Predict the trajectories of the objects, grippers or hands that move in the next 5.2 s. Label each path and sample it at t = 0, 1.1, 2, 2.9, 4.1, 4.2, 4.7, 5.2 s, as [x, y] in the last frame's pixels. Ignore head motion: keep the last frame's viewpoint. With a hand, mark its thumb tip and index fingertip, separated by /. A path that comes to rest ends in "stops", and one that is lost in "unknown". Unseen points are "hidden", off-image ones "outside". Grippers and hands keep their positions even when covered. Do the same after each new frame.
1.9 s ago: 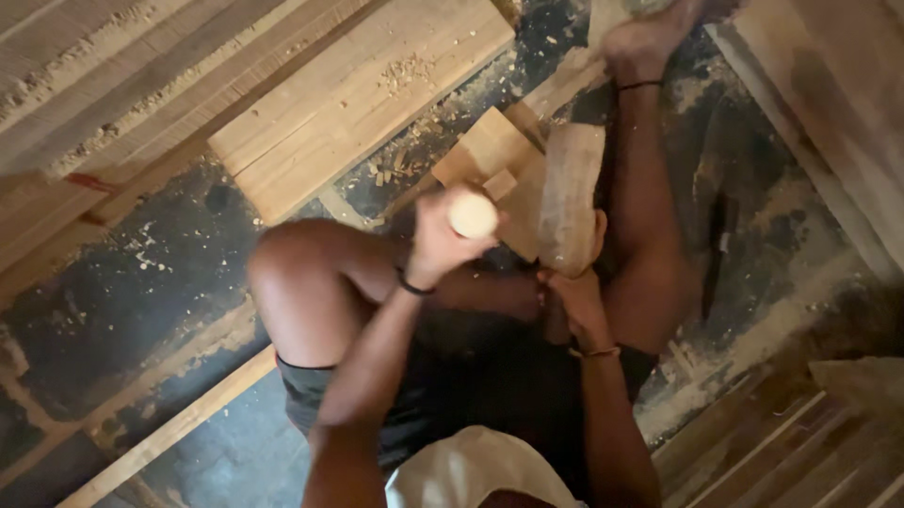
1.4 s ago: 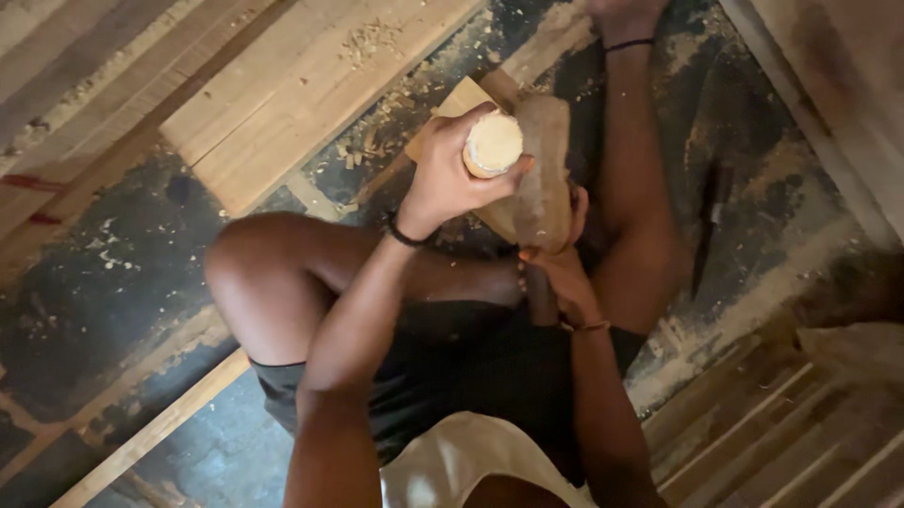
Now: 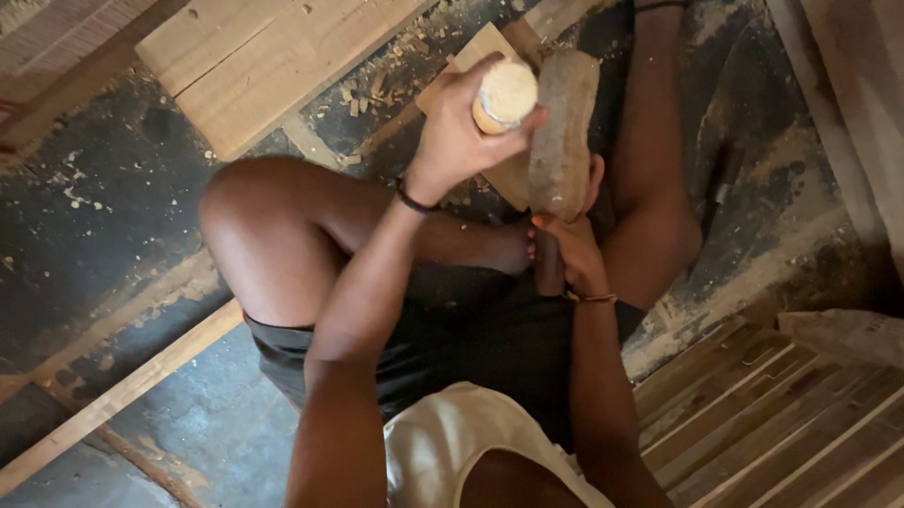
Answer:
wooden-handled chisel: [496, 109] [511, 97] [520, 101] [547, 153] [456, 62] [479, 75] [468, 65] [473, 62]
wooden mallet: [561, 155] [575, 153] [700, 84] [793, 47] [573, 140] [568, 142] [588, 67] [590, 68]
left hand: [545, 117]/[525, 76] [558, 110]/[539, 58] [566, 122]/[542, 76] [570, 174]/[556, 131] [517, 56]/[486, 6] [523, 72]/[497, 31] [510, 80]/[483, 29] [517, 74]/[492, 33]
right hand: [538, 219]/[536, 220] [540, 215]/[545, 207] [732, 232]/[857, 109] [714, 194]/[836, 126] [559, 200]/[587, 173] [559, 205]/[586, 168] [526, 112]/[538, 111] [513, 115]/[521, 110]

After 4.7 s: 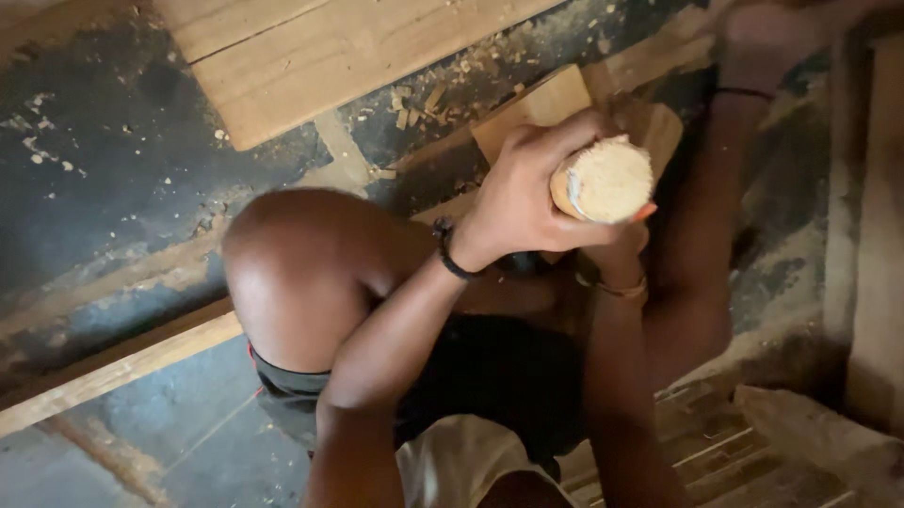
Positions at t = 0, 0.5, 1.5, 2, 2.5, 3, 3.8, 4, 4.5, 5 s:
wooden-handled chisel: [582, 186] [587, 183] [563, 200] [566, 204] [599, 215] [597, 229] [622, 256] [621, 251] [617, 241] [627, 255]
wooden mallet: [653, 138] [654, 140] [618, 246] stops
left hand: [627, 221]/[613, 156] [636, 217]/[621, 161] [615, 227]/[598, 194] [617, 235]/[596, 192] [651, 253]/[645, 189] [638, 265]/[645, 204] [659, 295]/[660, 230] [651, 283]/[660, 225] [641, 277]/[637, 228] [641, 289]/[650, 248]
right hand: [582, 176]/[589, 168] [566, 174]/[571, 162] [735, 238]/[707, 219] [692, 248]/[680, 228] [696, 302]/[735, 244] [517, 238]/[614, 264] [639, 279]/[662, 263] [564, 256]/[625, 270] [672, 350]/[726, 305] [785, 303]/[741, 266]

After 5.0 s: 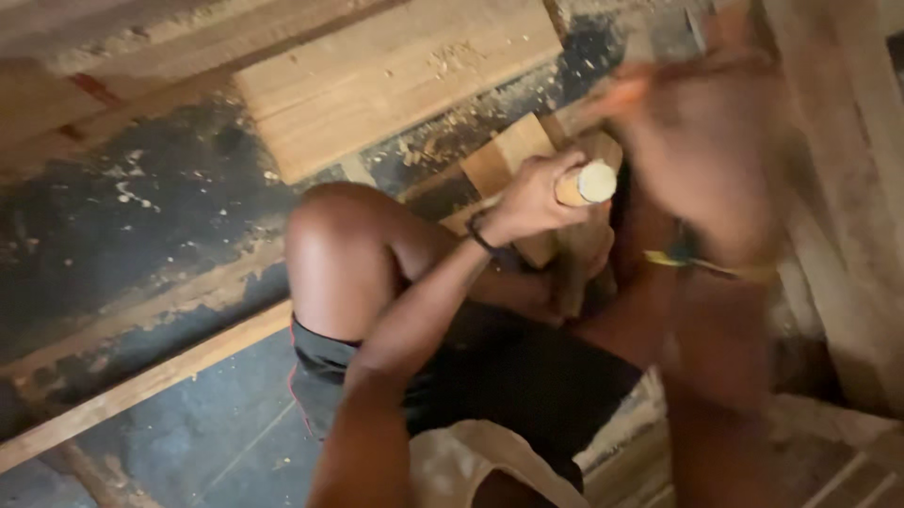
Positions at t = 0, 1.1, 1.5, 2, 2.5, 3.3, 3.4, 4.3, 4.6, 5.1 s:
wooden-handled chisel: [572, 186] [562, 211] [558, 221] [555, 210] [607, 207] [358, 128] [374, 122] [565, 167] [556, 165] [572, 173]
left hand: [589, 211]/[586, 177] [592, 204]/[591, 173] [597, 240]/[594, 220] [602, 217]/[590, 205] [656, 236]/[679, 206] [386, 87]/[348, 97] [407, 85]/[367, 90] [609, 164]/[606, 137] [588, 160]/[588, 132] [596, 165]/[597, 143]
right hand: [639, 98]/[621, 109] [517, 147]/[559, 170] [618, 222]/[591, 227] [657, 210]/[608, 233] [756, 251]/[681, 261] [499, 206]/[520, 202] [503, 193]/[510, 186] [529, 179]/[539, 173] [525, 177]/[531, 172] [520, 146]/[519, 141]

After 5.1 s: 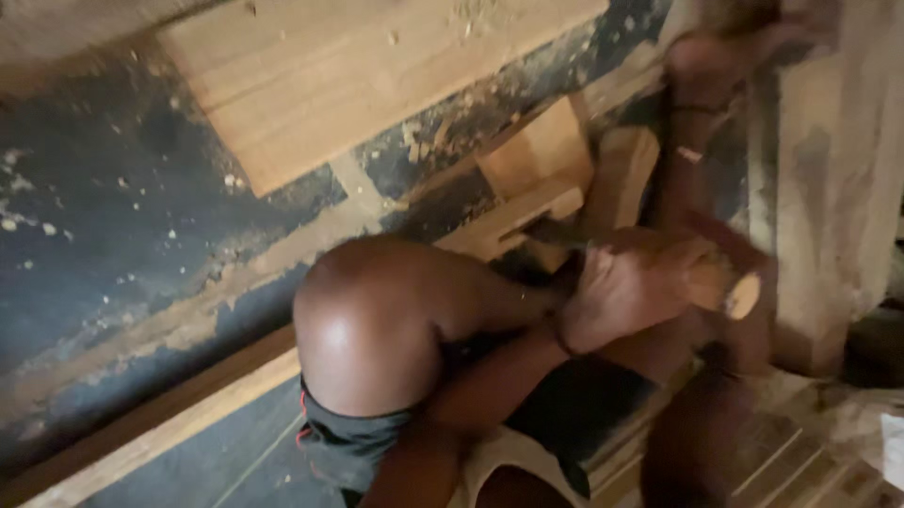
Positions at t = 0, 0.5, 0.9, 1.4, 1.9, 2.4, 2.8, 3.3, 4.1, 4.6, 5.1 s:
wooden-handled chisel: [657, 265] [616, 283] [615, 262] [644, 252] [628, 265] [626, 282] [643, 268] [636, 266] [634, 250] [640, 245] [627, 305]
left hand: [690, 265]/[701, 242] [674, 284]/[676, 261] [675, 288]/[695, 244] [673, 283]/[675, 249] [662, 286]/[661, 259] [672, 290]/[676, 256] [681, 281]/[685, 249] [668, 279]/[677, 250] [677, 263]/[676, 228] [667, 266]/[664, 235] [647, 278]/[649, 253]
right hand: [614, 239]/[598, 207] [676, 253]/[633, 215] [680, 263]/[637, 236] [667, 253]/[634, 244] [640, 243]/[617, 238] [869, 291]/[758, 228] [844, 254]/[737, 193] [854, 298]/[793, 192] outside/[898, 250] [688, 260]/[662, 238] [655, 428]/[648, 358]

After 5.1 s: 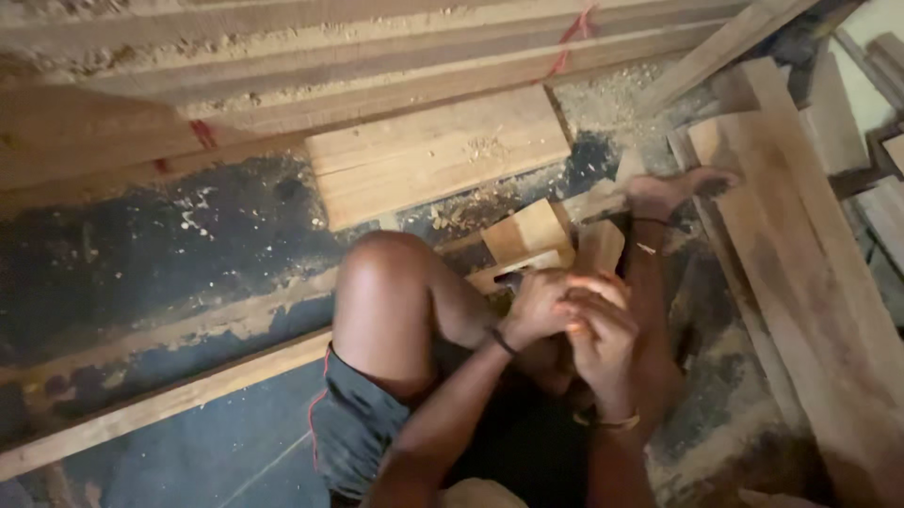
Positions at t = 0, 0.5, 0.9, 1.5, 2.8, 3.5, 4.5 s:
wooden-handled chisel: [554, 294] [585, 303] [563, 274] [547, 232] [607, 269] [625, 269] [613, 272]
long wooden strip with a slot: [304, 350] [304, 350] [304, 350] [305, 420] [460, 313] [454, 313] [286, 483]
left hand: [585, 306]/[581, 286] [640, 333]/[624, 316] [442, 316]/[398, 279] [306, 431]/[273, 410] [300, 498]/[289, 486] [273, 489]/[274, 458] [635, 292]/[628, 251]
right hand: [555, 321]/[556, 298] [575, 331]/[610, 300] [560, 305]/[571, 286] [531, 251]/[547, 247] [584, 265]/[587, 260] [612, 271]/[610, 260] [589, 282]/[622, 268]

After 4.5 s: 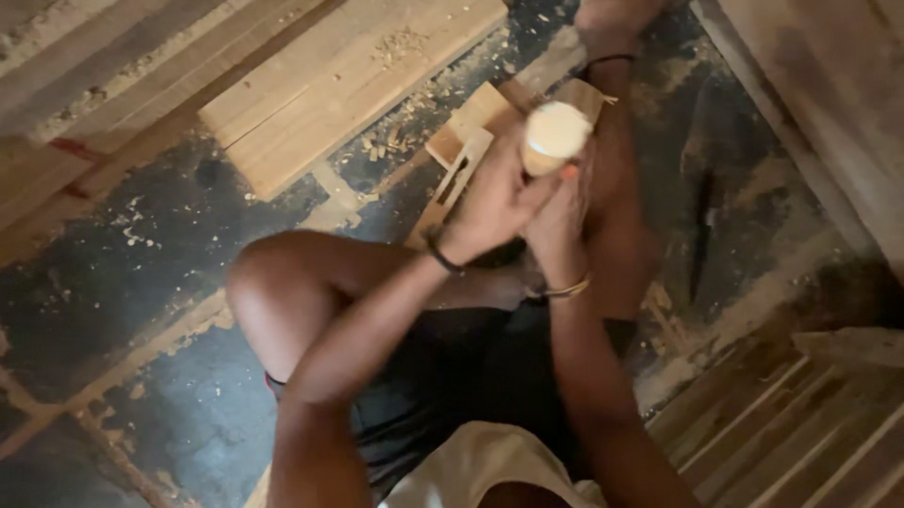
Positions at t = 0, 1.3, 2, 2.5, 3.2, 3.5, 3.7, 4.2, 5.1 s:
wooden-handled chisel: [544, 152] [540, 189] [540, 180] [541, 191] [550, 187] [556, 180] [557, 182] [565, 176] [536, 162]
wooden mallet: [582, 113] [576, 150] [584, 137] [709, 103] [701, 198] [753, 197] [781, 237] [838, 243] [679, 156]
left hand: [568, 176]/[552, 120] [570, 208]/[575, 169] [578, 204]/[578, 170] [571, 221]/[574, 179] [576, 212]/[585, 171] [585, 208]/[591, 155] [585, 203]/[591, 154] [600, 193]/[601, 147] [572, 191]/[561, 151]
right hand: [524, 172]/[563, 140] [607, 207]/[629, 183] [620, 217]/[636, 197] [677, 217]/[677, 170] [653, 271]/[649, 248] [651, 272]/[699, 243] [686, 257]/[749, 240] [738, 231]/[780, 231] [635, 257]/[718, 196]

